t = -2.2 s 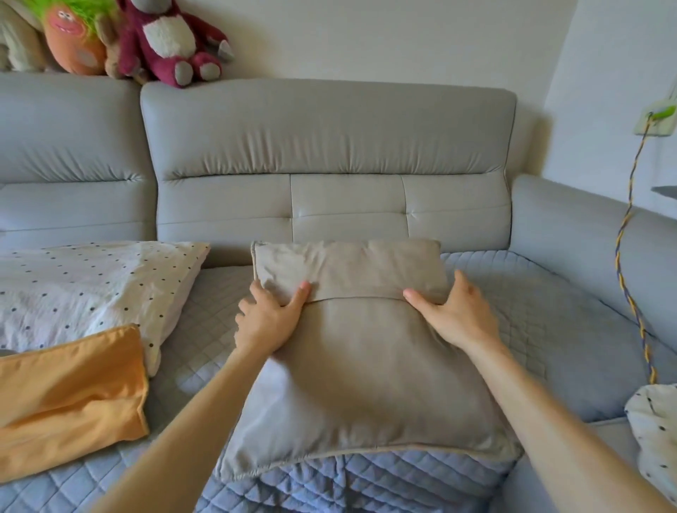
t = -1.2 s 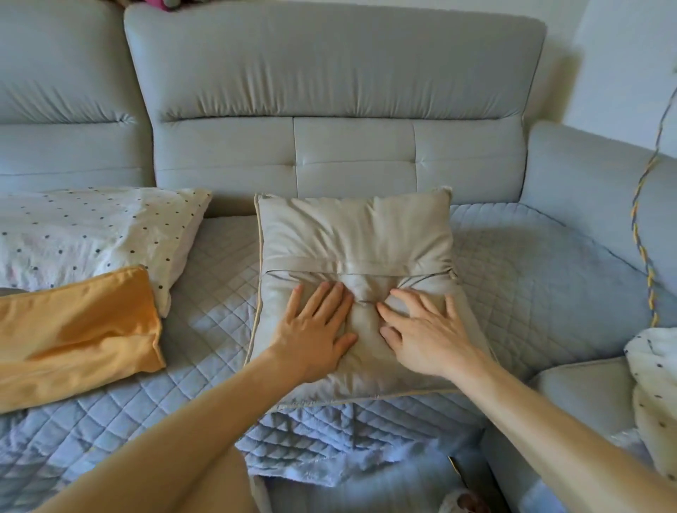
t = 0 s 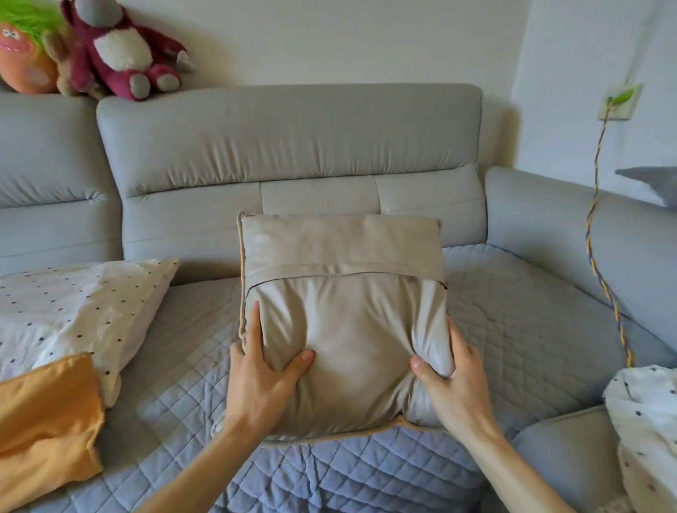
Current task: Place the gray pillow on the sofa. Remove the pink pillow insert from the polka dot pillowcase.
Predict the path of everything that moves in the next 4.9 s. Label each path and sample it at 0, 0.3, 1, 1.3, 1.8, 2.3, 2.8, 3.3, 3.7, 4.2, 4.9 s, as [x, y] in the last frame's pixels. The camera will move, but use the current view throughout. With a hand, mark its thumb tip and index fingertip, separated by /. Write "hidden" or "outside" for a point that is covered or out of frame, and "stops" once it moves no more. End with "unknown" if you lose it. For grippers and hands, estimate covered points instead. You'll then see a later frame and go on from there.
gray square pillow: [344, 323] [423, 247] [463, 220] stops
polka dot pillowcase: [69, 315] [69, 315] [69, 315] [69, 315] [69, 315] [69, 315] [69, 315] outside [28, 293] [243, 316] [241, 317]
left hand: [317, 348]/[253, 295] [398, 279]/[342, 236] [451, 226]/[415, 213] [450, 232]/[415, 222] [445, 269]/[442, 243] [383, 297]/[379, 284] [107, 369]/[110, 339] [102, 366]/[81, 350] [88, 368]/[50, 355] [192, 293]/[166, 337] [231, 326]/[159, 355]
right hand: [413, 359]/[439, 312] [484, 293]/[519, 253] [508, 228]/[527, 206] [501, 236]/[515, 221] [460, 263]/[463, 243] [424, 275]/[418, 263] [179, 323]/[172, 309] [70, 341]/[116, 308] [152, 243]/[179, 228] [329, 358]/[339, 337] [265, 262]/[283, 240]

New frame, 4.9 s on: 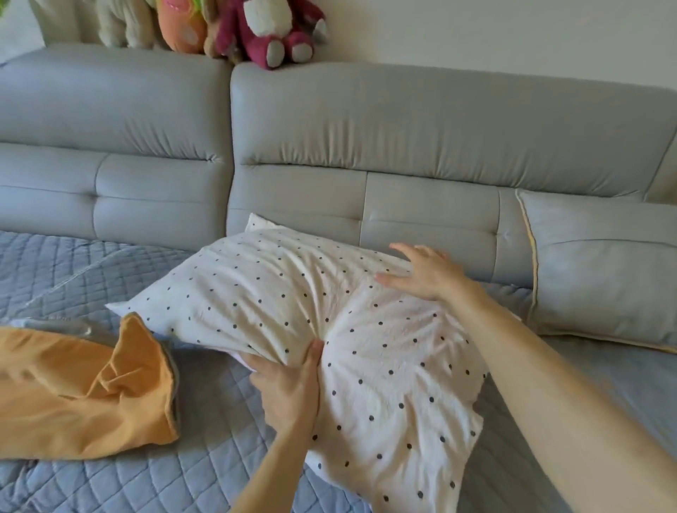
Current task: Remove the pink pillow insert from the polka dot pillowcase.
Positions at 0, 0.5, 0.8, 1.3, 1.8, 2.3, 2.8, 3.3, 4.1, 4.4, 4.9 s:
polka dot pillowcase: [333, 328] [337, 344] [399, 353] [455, 234] [430, 260] [430, 252] [435, 264] [446, 265] [471, 249] [463, 248] [462, 248]
left hand: [323, 337]/[247, 345] [322, 341]/[255, 332] [364, 324]/[322, 292] [421, 214]/[389, 172] [385, 314]/[361, 286] [332, 331]/[354, 316] [375, 360]/[396, 330] [506, 351]/[514, 349] [520, 317]/[506, 315] [515, 330]/[519, 319] [457, 312]/[486, 315]
right hand: [373, 275]/[392, 250] [379, 307]/[398, 296] [473, 309]/[489, 303] [505, 257]/[535, 254] [487, 329]/[512, 319] [510, 344]/[521, 324] [486, 404]/[531, 346] [550, 373]/[543, 361] [540, 343]/[549, 344] [502, 366]/[505, 329] [524, 363]/[509, 357]

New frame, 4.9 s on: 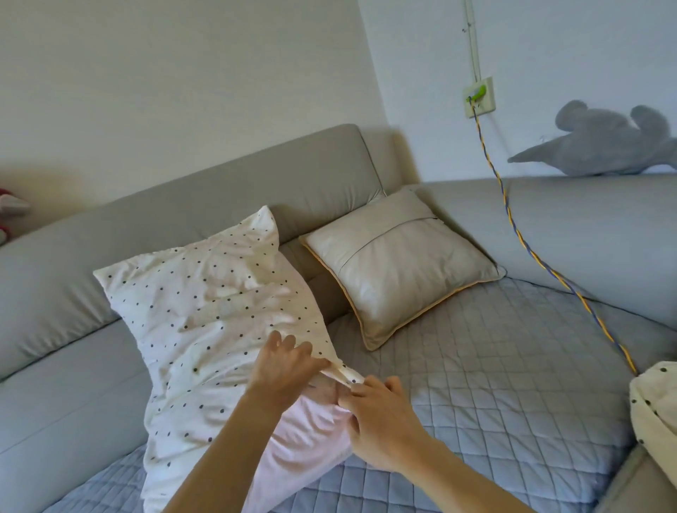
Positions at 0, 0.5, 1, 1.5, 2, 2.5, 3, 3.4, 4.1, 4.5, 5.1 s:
polka dot pillowcase: [227, 349] [231, 358] [233, 358] [235, 370] [238, 368] [244, 379] [217, 390] [204, 376] [191, 385] [192, 384] [208, 375]
pink flowered pillow insert: hidden [337, 398] [336, 422] [354, 423] [340, 407] [343, 409] [330, 428] [298, 451] [295, 469] [307, 459] [311, 435]
left hand: [285, 397]/[309, 380] [338, 383]/[333, 377] [338, 419]/[338, 375] [340, 446]/[333, 431] [339, 411]/[318, 406] [333, 410]/[321, 399] [238, 506]/[237, 470] outside/[192, 501] outside outside/[186, 504] outside/[156, 493]
right hand: [350, 410]/[341, 411] [345, 398]/[368, 416] [326, 404]/[363, 423] [374, 409]/[377, 426] [365, 422]/[349, 403] [379, 407]/[377, 412] [331, 467]/[327, 462] outside outside outside [298, 423]/[294, 422]

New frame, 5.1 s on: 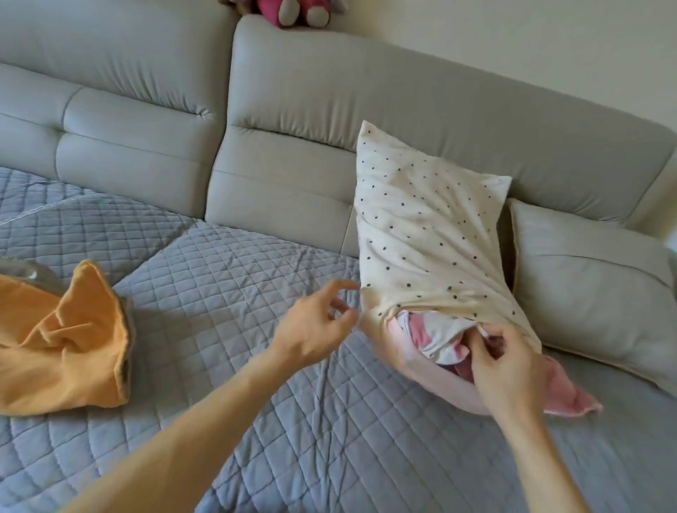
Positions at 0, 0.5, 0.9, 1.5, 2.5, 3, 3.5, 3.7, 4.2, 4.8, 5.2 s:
polka dot pillowcase: [436, 249] [435, 258] [440, 255] [436, 251] [457, 264] [465, 255] [474, 241] [477, 254] [439, 260] [420, 262] [444, 258]
pink flowered pillow insert: [476, 354] [508, 382] [511, 375] [507, 376] [458, 401] [490, 385] [484, 385] [462, 386] [503, 397] [482, 395] [456, 415]
left hand: [357, 307]/[360, 288] [395, 348]/[388, 318] [370, 344]/[388, 324] [370, 347]/[401, 320] [532, 375]/[556, 358] [529, 341]/[531, 342] [517, 316]/[515, 309] [463, 342]/[470, 323] [368, 351]/[402, 334] [323, 324]/[369, 294] [399, 324]/[411, 299]
right hand: [472, 338]/[478, 336] [401, 360]/[413, 348] [421, 336]/[432, 355] [459, 325]/[444, 342] [528, 376]/[539, 411] [525, 396]/[544, 375] [568, 409]/[591, 411] [579, 414]/[583, 422] [363, 406]/[421, 351] [461, 422]/[462, 417] [538, 373]/[539, 372]

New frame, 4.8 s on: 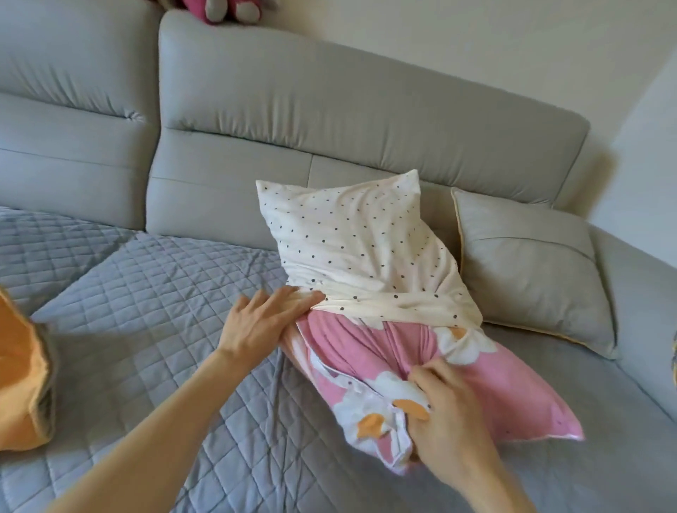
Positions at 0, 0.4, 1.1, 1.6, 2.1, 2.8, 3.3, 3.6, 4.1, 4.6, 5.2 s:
polka dot pillowcase: [365, 254] [384, 247] [381, 250] [379, 243] [356, 251] [327, 252] [356, 254] [364, 252] [357, 206] [273, 246] [284, 266]
pink flowered pillow insert: [423, 376] [400, 398] [424, 394] [417, 394] [446, 397] [422, 402] [423, 421] [425, 403] [445, 364] [471, 330] [456, 330]
left hand: [275, 326]/[317, 290] [345, 317]/[357, 291] [483, 324]/[478, 321] [411, 287]/[421, 275] [309, 336]/[324, 309] [281, 333]/[294, 305] [313, 318]/[320, 307] [460, 298]/[475, 279] [424, 218]/[409, 212] [379, 225]/[370, 198] [348, 341]/[320, 295]
right hand: [407, 404]/[408, 400] [470, 348]/[474, 347] [473, 351]/[478, 351] [503, 367]/[529, 381] [291, 397]/[338, 331] [353, 512]/[343, 418] [446, 322]/[467, 341] [437, 331]/[457, 306] [456, 319]/[470, 312] [472, 313]/[478, 272] [383, 405]/[368, 353]

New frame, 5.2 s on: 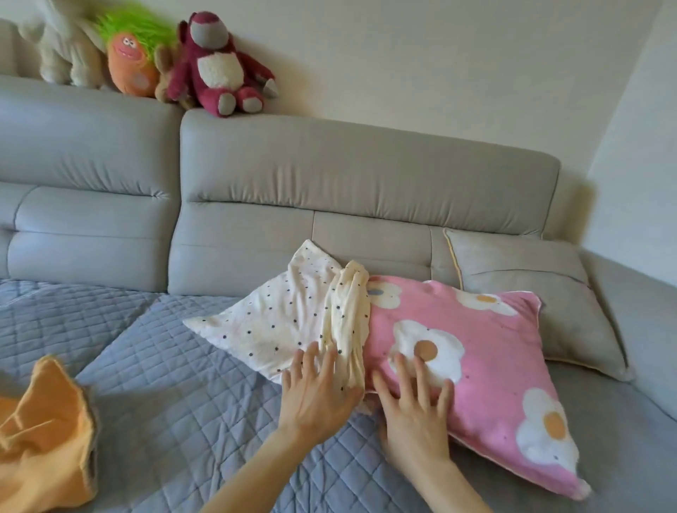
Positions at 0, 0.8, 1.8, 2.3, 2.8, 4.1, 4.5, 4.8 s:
polka dot pillowcase: [296, 317] [286, 332] [267, 347] [275, 313] [220, 354] [271, 406] [296, 415] [292, 418]
pink flowered pillow insert: [460, 365] [455, 433] [452, 438] [490, 417] [502, 415] [489, 386] [442, 366] [442, 366]
left hand: [360, 383]/[331, 341] [235, 392]/[235, 389] [307, 407]/[310, 390] [373, 301]/[384, 281] [284, 243]/[298, 235] [291, 317]/[292, 308] [282, 357]/[287, 334] [221, 379]/[222, 367]
right hand: [400, 446]/[381, 394] outside/[378, 490] [363, 322]/[400, 313] [378, 364]/[396, 362] [384, 366]/[409, 364] [387, 333]/[402, 306] [360, 385]/[358, 360] [297, 381]/[288, 343]

